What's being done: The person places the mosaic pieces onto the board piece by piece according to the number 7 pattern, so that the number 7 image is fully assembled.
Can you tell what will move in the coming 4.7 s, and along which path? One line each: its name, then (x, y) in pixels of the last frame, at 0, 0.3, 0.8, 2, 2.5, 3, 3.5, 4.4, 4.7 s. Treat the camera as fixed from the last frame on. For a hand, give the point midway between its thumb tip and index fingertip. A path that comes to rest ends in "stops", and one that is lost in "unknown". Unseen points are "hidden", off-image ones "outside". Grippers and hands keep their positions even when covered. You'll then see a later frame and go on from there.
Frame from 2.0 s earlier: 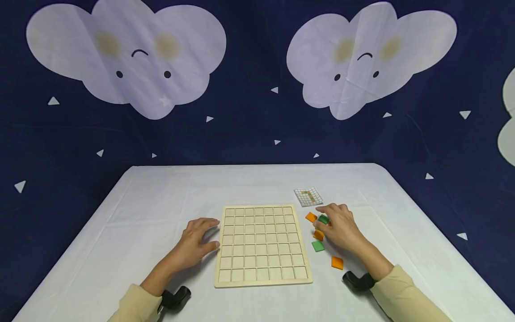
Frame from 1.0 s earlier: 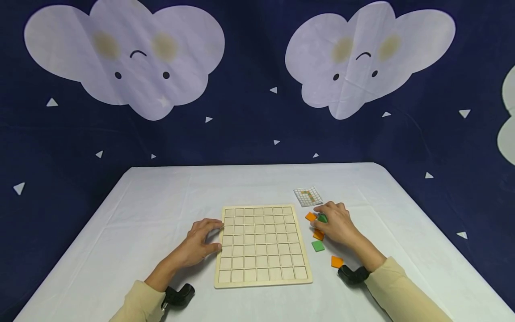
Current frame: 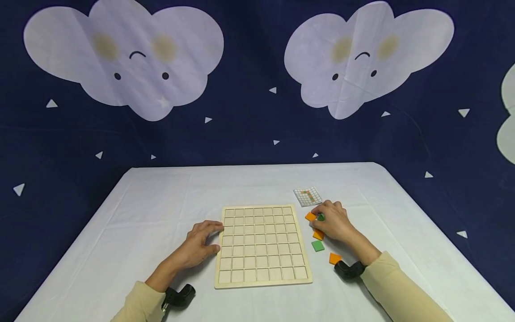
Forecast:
orange square mosaic tile: (311, 217) (310, 218) (309, 219) (301, 219) (291, 217) (278, 215) (268, 214) (255, 214) (252, 214)
right hand: (313, 218) (312, 219) (312, 220) (304, 219) (295, 218) (282, 216) (271, 215) (257, 215) (254, 215)

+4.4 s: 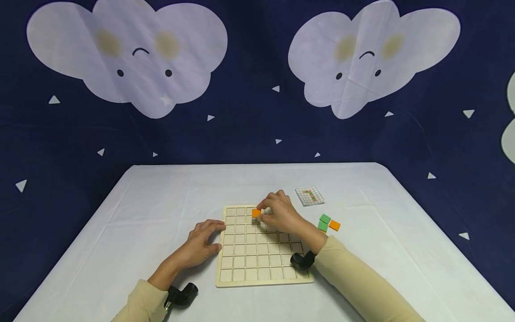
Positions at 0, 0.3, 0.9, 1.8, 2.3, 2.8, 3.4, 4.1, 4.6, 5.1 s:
right hand: (259, 214) (256, 214) (253, 214) (252, 218) (252, 220) (252, 220) (252, 219) (267, 211) (282, 215) (294, 222)

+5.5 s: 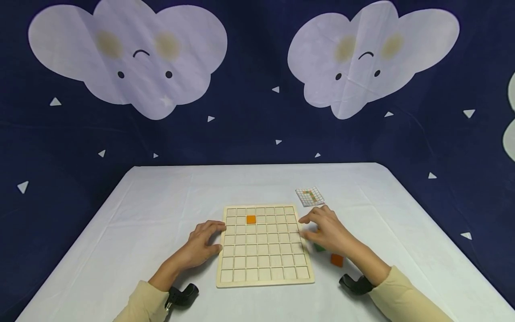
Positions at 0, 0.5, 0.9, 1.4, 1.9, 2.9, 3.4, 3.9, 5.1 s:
green square mosaic tile: (319, 248) (319, 248) (319, 248) (319, 248) (319, 248) (321, 247) (322, 247) (319, 245) (302, 231)
right hand: (302, 229) (308, 237) (310, 240) (313, 244) (317, 248) (324, 248) (325, 249) (322, 247) (306, 234)

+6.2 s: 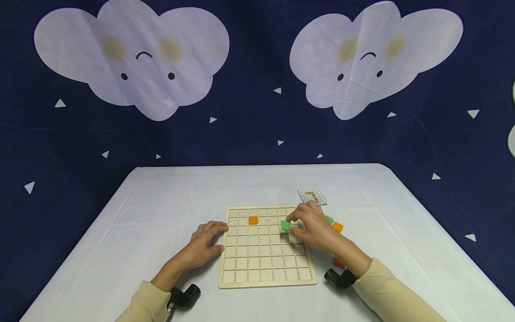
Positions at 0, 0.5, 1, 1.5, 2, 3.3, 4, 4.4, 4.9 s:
green square mosaic tile: (286, 225) (281, 223) (275, 221) (271, 218) (266, 217) stops
right hand: (289, 227) (283, 224) (278, 222) (274, 219) (268, 217) (265, 219) (264, 221) (264, 222) (265, 217)

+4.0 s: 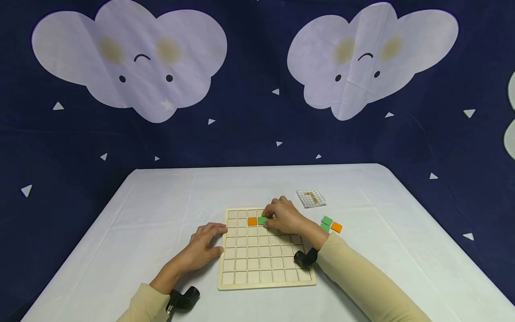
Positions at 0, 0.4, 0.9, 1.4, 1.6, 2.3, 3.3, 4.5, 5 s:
right hand: (264, 222) (263, 223) (264, 218) (270, 215) (273, 215) (290, 215) (317, 233) (331, 249) (334, 254)

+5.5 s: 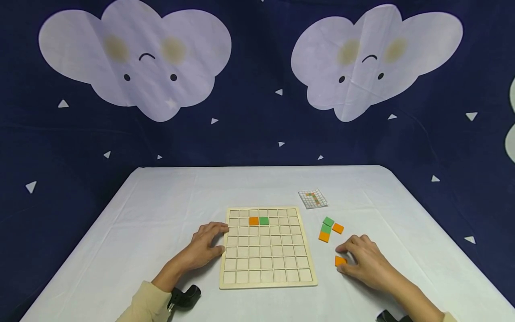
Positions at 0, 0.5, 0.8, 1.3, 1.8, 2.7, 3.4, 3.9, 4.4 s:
orange square mosaic tile: (340, 261) (342, 261) (342, 260) (341, 260) (338, 258) (325, 248) (309, 235) (300, 230) (292, 225)
right hand: (338, 261) (343, 262) (344, 263) (344, 263) (342, 261) (329, 252) (314, 236) (304, 230) (297, 226)

